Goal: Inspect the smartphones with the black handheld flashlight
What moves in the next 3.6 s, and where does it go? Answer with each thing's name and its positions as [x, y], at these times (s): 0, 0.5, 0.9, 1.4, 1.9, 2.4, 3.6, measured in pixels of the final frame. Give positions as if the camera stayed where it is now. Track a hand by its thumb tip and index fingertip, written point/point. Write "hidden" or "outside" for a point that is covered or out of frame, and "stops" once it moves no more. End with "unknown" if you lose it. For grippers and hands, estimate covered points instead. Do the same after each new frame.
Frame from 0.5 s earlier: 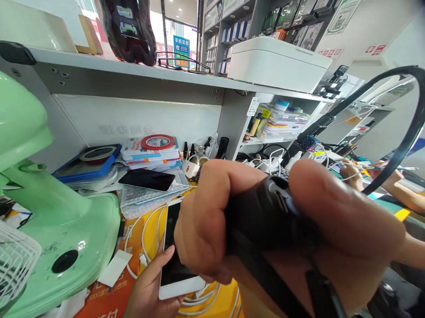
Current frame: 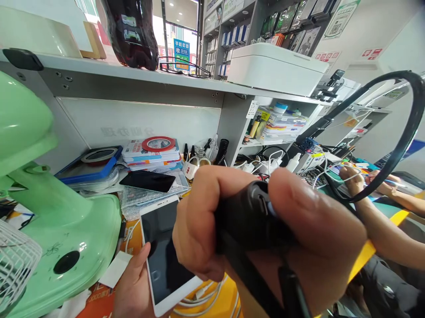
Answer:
black handheld flashlight: hidden hidden [190, 226] [191, 281] stops
white smartphone: hidden [163, 271] [144, 284] [160, 286] [157, 281] stops

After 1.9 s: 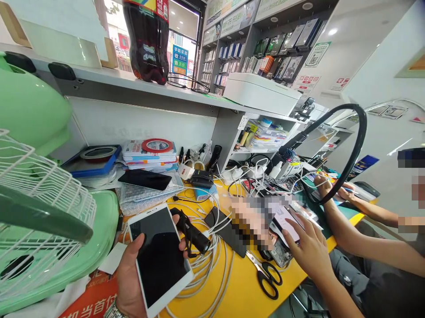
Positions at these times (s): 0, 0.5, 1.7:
right hand: [284, 230]/[289, 220] [286, 230]/[293, 221] [262, 238]/[262, 226]

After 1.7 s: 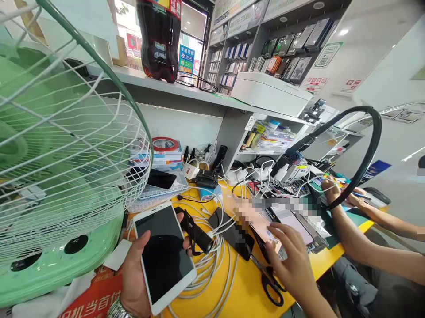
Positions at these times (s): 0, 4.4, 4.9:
black handheld flashlight: [198, 235] [199, 182] [215, 178]
right hand: [268, 241]/[267, 229] [227, 149]/[188, 165] unknown

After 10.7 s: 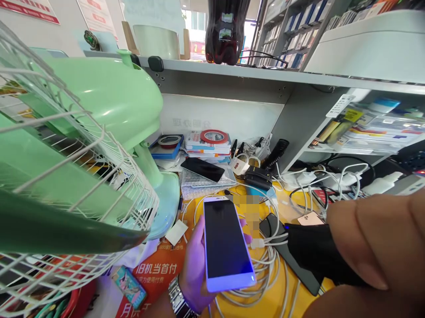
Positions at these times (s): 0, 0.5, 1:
white smartphone: [226, 242] [223, 232] [220, 224]

